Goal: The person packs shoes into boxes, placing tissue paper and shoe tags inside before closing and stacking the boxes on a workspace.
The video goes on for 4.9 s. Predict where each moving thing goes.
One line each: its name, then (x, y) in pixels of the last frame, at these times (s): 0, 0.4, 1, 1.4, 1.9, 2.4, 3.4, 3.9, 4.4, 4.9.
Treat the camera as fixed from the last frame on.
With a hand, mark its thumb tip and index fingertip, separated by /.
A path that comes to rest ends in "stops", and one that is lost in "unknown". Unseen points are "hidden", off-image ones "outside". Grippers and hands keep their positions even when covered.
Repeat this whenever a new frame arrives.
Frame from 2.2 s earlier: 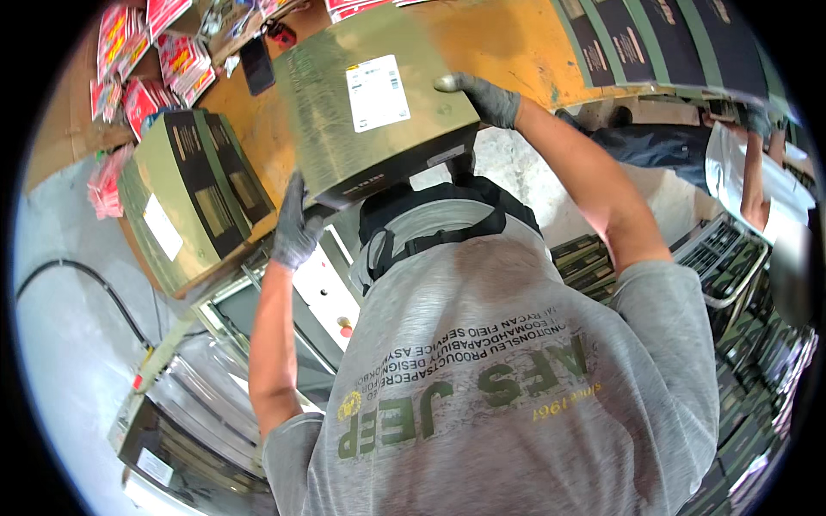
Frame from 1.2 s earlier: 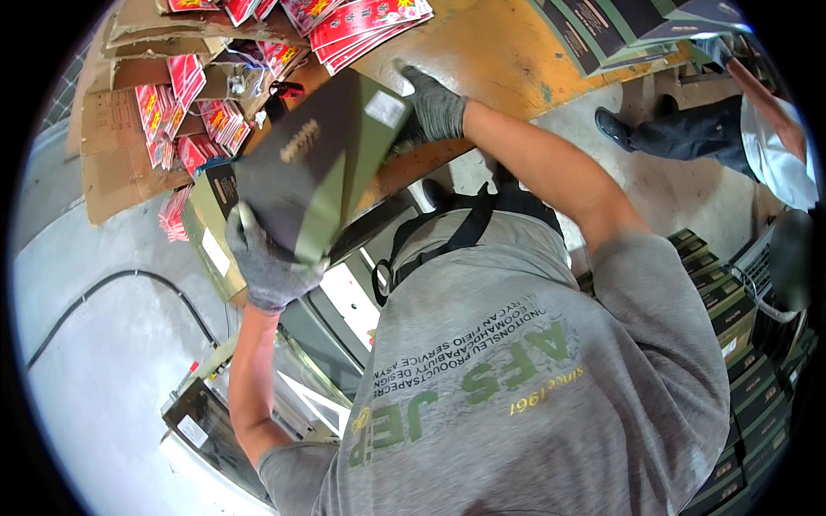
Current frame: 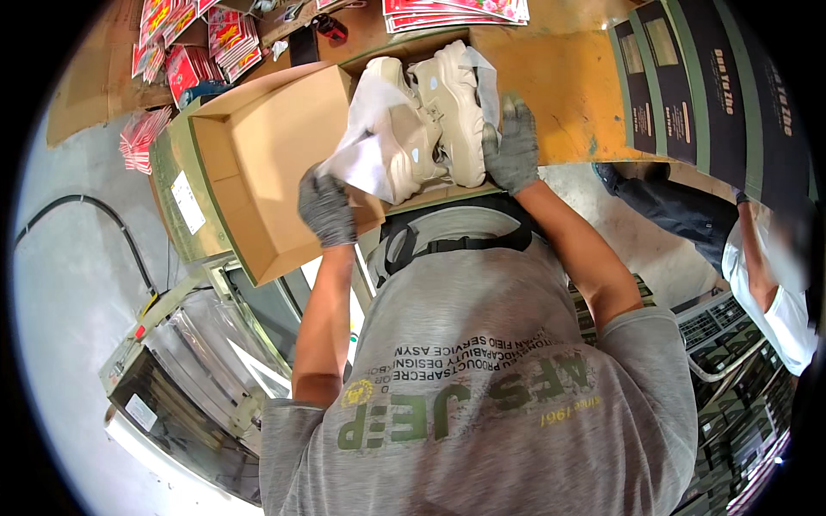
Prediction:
green and black shoe box: (361, 142) (352, 162) stops
beige sneaker: (403, 129) (391, 128) (426, 103) (548, 85) (536, 122) stops
beige sneaker: (457, 114) (457, 114) (457, 114) (457, 114) (459, 114) (404, 103) (390, 94) (416, 79) (428, 29) (407, 60)
white tissue paper: (365, 135) (334, 143) (347, 139) (345, 138) (344, 142) (352, 160) (355, 238) stops
left hand: (323, 173)/(326, 168) (320, 190)/(324, 182) (315, 186)/(318, 179) (314, 185)/(315, 176) (309, 187)/(309, 176) (308, 193)/(303, 187) (287, 77)/(299, 62) (289, 36)/(313, 19) (458, 94)/(319, 4) (264, 104)/(180, 27)
right hand: (489, 125)/(497, 93) (418, 182)/(406, 165) (493, 159)/(490, 159) (561, 139)/(556, 135) (416, 104)/(399, 96) (461, 95)/(450, 78) (525, 159)/(561, 108) (502, 213)/(561, 130) (380, 51)/outside (273, 70)/(190, 21)

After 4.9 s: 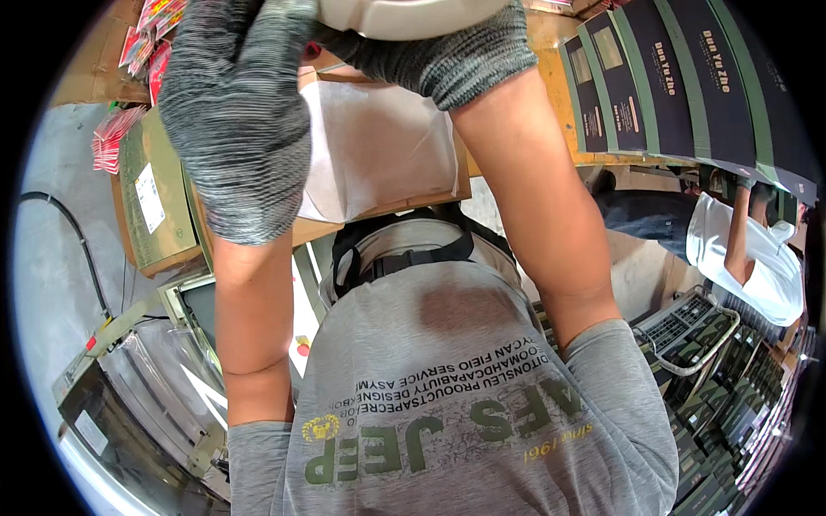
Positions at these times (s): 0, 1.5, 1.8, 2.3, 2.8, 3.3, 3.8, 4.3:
beige sneaker: (503, 85) (503, 85) (503, 85) (503, 85) (520, 103) (527, 46) (477, 46) (450, 40)
beige sneaker: (407, 15) (421, 39) (383, 130) (363, 134) (368, 100) hidden hidden hidden
white tissue paper: (374, 148) (374, 148) (374, 148) (374, 148) (360, 126) (346, 110) stops
left hand: outside (332, 28)/(291, 3) (387, 143)/(334, 110) (365, 172)/(345, 143) (405, 160)/(404, 140) (426, 70)/(441, 70) (417, 45)/(424, 61) (407, 13)/(421, 29)
right hand: outside (467, 59)/(422, 48) (414, 152)/(406, 157) (389, 171)/(396, 163) (528, 132)/(531, 125) (475, 139)/(501, 103) (481, 117)/(468, 81) (486, 113)/(480, 71)

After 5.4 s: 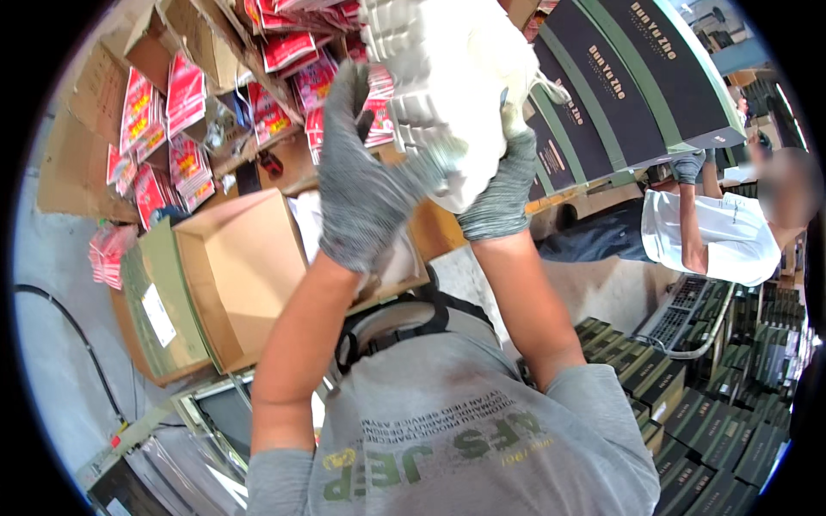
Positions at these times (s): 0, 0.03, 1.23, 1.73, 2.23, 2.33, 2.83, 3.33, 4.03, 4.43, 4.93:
beige sneaker: (452, 90) (442, 87) (436, 155) (439, 167) (346, 223) (372, 248) (379, 241) (389, 230) stops
white tissue paper: (310, 226) (310, 226) (310, 226) (310, 226) (333, 247) (322, 241) stops
red insole packet: hidden hidden hidden hidden hidden hidden (133, 104) (133, 104) (134, 98) (114, 108) (367, 221)
left hand: (445, 138)/(364, 72) (451, 146)/(368, 77) (436, 212)/(353, 143) (404, 208)/(342, 163) (334, 265)/(282, 244) (333, 265)/(281, 246) (339, 266)/(293, 250) (207, 165)/(185, 158) (148, 106)/(149, 107) (154, 139)/(149, 138) (387, 295)/(384, 291)
right hand: (526, 113)/(459, 81) (523, 107)/(458, 72) (412, 228)/(410, 183) (479, 184)/(459, 165) (388, 224)/(371, 188) (381, 232)/(363, 208) (372, 221)/(367, 186) (398, 236)/(411, 200) (398, 238)/(413, 200) (398, 238)/(412, 200) (395, 230)/(411, 203)

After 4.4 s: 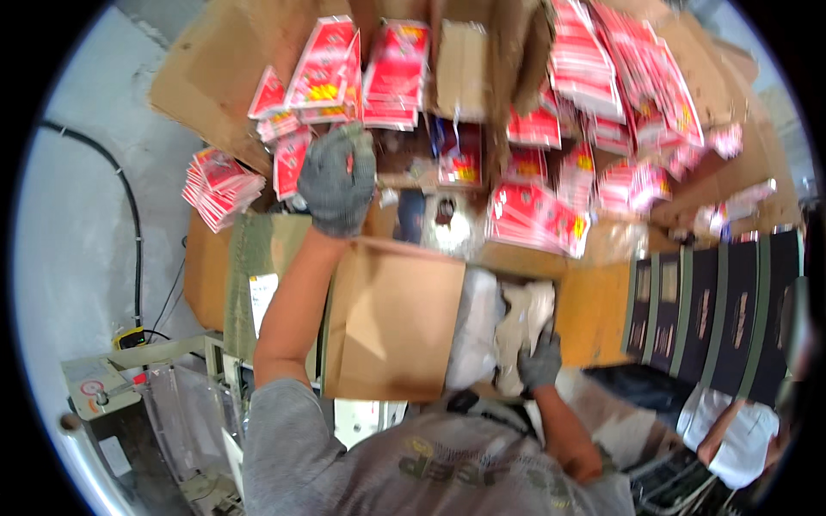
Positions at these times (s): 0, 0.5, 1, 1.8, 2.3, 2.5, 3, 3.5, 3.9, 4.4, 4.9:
green and black shoe box: (439, 329) (439, 329) (439, 329) (501, 334) (499, 339) (509, 326) (513, 325) (518, 318) stops
red insole packet: (325, 67) (514, 324) (500, 334) hidden hidden hidden hidden hidden hidden hidden hidden
red tape dispenser: (445, 212) (445, 212) (445, 212) (445, 212) (445, 212) (445, 212) (445, 212) (445, 215) (534, 315) (503, 343) (430, 188)
left hand: (368, 146)/(360, 140) (497, 389)/(495, 383) (474, 404)/(463, 400) (457, 384)/(435, 361) (513, 374)/(511, 356) (471, 315)/(462, 297) (458, 284)/(442, 274) (457, 215)/(450, 216) (497, 318)/(515, 335) (512, 333)/(509, 335) (443, 201)/(424, 182)
right hand: (526, 344)/(553, 319) (529, 337)/(549, 317) (505, 346)/(546, 314) (544, 326)/(542, 308) (516, 294)/(513, 289) (525, 350)/(533, 352) (536, 345)/(563, 336) (534, 347)/(564, 332) (523, 319)/(541, 306) (503, 365)/(517, 341) (546, 358)/(552, 353)

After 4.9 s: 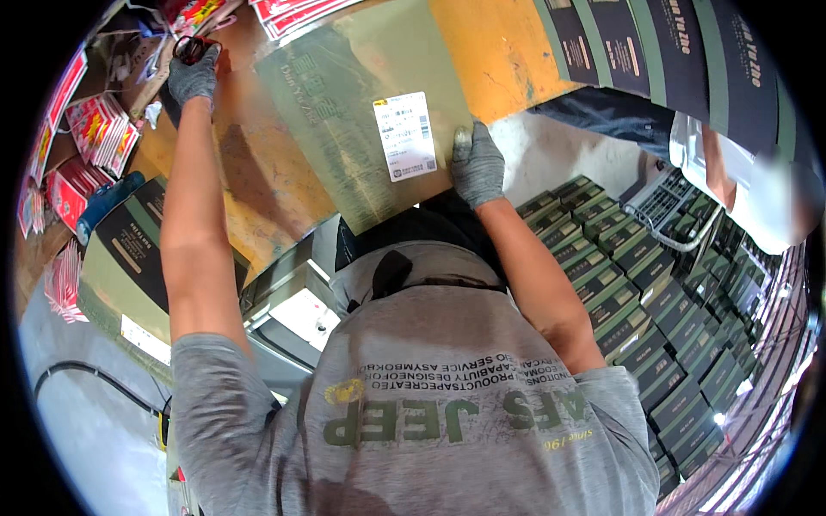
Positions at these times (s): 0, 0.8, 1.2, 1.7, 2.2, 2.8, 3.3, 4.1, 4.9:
green and black shoe box: (372, 114) (380, 118) (383, 115) (381, 114) (310, 145) (140, 382) (141, 370) stops
left hand: (216, 49)/(187, 53) (313, 187)/(311, 186) (320, 174)/(326, 188) (327, 172)/(328, 185) (273, 266)/(280, 238) (288, 192)/(283, 184) (210, 88)/(170, 115) (237, 97)/(198, 102) (296, 199)/(268, 186)
right hand: (458, 129)/(467, 118) (450, 130)/(459, 117) (448, 131)/(448, 114) (450, 134)/(435, 100) (435, 165)/(382, 127) (203, 384)/(182, 312) (598, 169)/(594, 160) (757, 218)/(758, 208) unknown

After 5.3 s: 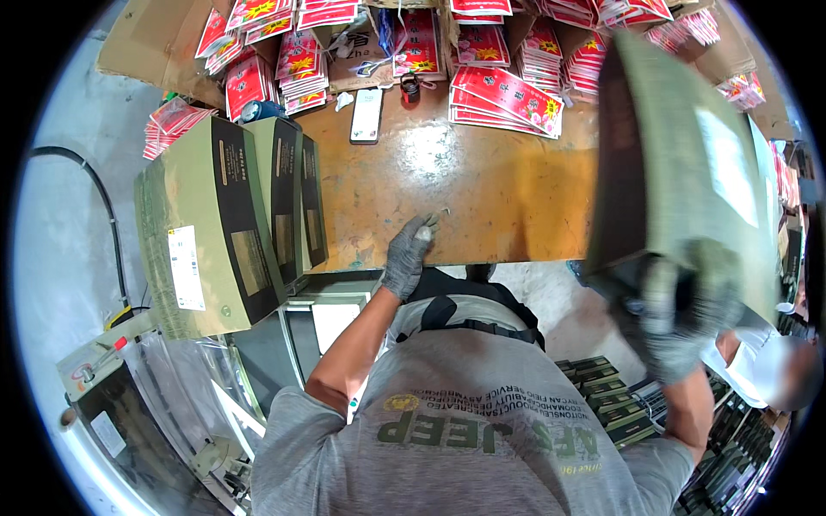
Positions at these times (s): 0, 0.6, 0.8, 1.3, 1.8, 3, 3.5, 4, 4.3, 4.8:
green and black shoe box: (684, 181) (477, 198) (473, 201) (464, 200) (465, 204) (468, 198) (446, 200) (448, 207) (458, 204) (433, 198)
left hand: (425, 230)/(425, 214) (435, 224)/(426, 213) (429, 223)/(418, 215) (413, 216)/(412, 216) (417, 213)/(417, 217) (389, 206)/(402, 209) (369, 169)/(384, 160) (371, 200)/(384, 190) (404, 256)/(408, 190) (346, 140)/(326, 127)
right hand: (626, 275)/(662, 241) (539, 215)/(547, 208) (532, 226)/(530, 237) (524, 225)/(508, 213) (522, 229)/(509, 218) (529, 227)/(504, 197) (539, 154)/(498, 169) (534, 152)/(492, 172) (539, 148)/(494, 167) (546, 174)/(518, 170)

